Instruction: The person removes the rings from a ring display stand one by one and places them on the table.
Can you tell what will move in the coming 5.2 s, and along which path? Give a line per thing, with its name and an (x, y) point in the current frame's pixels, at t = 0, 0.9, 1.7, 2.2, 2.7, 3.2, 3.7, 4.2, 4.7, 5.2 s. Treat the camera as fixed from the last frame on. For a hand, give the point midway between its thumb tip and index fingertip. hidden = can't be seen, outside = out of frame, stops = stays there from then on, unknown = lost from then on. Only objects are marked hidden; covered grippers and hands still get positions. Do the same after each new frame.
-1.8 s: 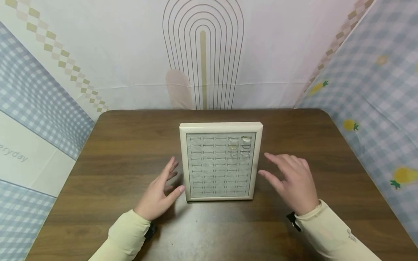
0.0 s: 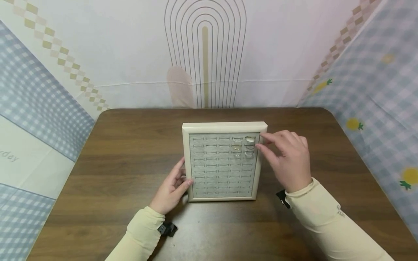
wide pale gold ring: (250, 139) (250, 140) (249, 140) (249, 141) (249, 141) (250, 141) (251, 142) (254, 142) (256, 144) (261, 146)
right hand: (258, 140) (251, 141) (251, 141) (251, 141) (251, 141) (253, 141) (254, 142) (258, 143) (258, 145) (262, 149)

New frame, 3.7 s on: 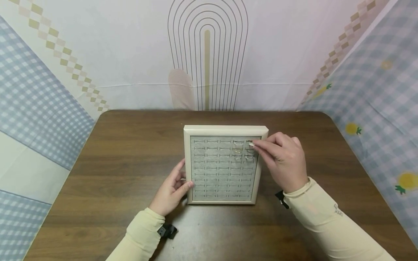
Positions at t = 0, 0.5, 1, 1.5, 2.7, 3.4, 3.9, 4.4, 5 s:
wide pale gold ring: (251, 144) (255, 145) (256, 147) (261, 148) (265, 155) (267, 162) (268, 163) (268, 167) (273, 176)
right hand: (255, 145) (259, 146) (259, 148) (263, 152) (265, 159) (267, 168) (268, 169) (268, 172) (273, 181)

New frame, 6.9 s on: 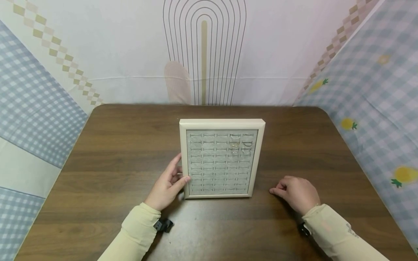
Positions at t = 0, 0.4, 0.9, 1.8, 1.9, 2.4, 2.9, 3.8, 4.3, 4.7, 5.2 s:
right hand: (275, 192) (276, 193) (275, 193) (275, 183) (274, 182) (271, 175) (268, 169) (259, 158) (255, 153) (253, 150) (249, 147)

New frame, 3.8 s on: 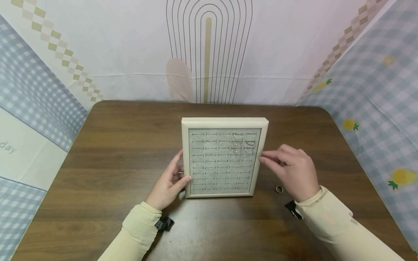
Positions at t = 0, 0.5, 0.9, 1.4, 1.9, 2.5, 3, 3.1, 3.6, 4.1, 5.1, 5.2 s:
thin dark metal ring: (250, 144) (250, 144) (250, 144) (250, 144) (249, 145) (250, 145) (252, 145) (252, 146) (256, 149) (265, 153) (275, 167) (276, 167)
right hand: (262, 158) (258, 153) (256, 149) (252, 147) (249, 147) (250, 147) (251, 150) (252, 150) (256, 154) (263, 160) (274, 172) (276, 173)

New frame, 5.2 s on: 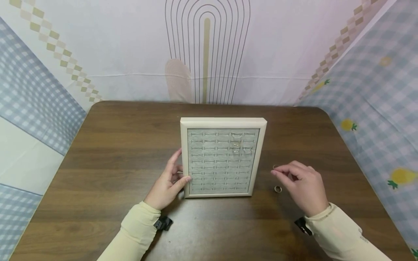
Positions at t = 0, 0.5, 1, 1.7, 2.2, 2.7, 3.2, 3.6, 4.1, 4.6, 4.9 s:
thin dark metal ring: (275, 167) (280, 172) (286, 179) (287, 184) (288, 186) (287, 190) (287, 189) (288, 190) hidden hidden hidden
right hand: (274, 173) (278, 178) (285, 183) (286, 188) (287, 189) (287, 193) (287, 192) (288, 192) (286, 185) (276, 173) (267, 166)

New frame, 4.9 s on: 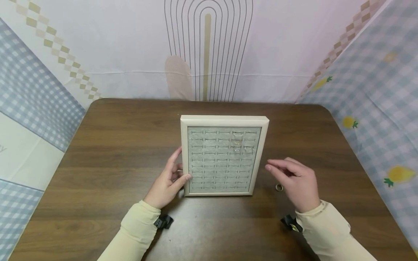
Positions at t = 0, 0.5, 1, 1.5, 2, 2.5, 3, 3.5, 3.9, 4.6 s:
silver ring: (248, 149) (248, 149) (248, 150) (248, 150) (249, 149) (252, 153) (260, 161) (267, 172) (273, 177) (278, 187)
right hand: (268, 165) (256, 157) (249, 152) (247, 152) (250, 152) (254, 156) (261, 165) (267, 176) (272, 181) (277, 193)

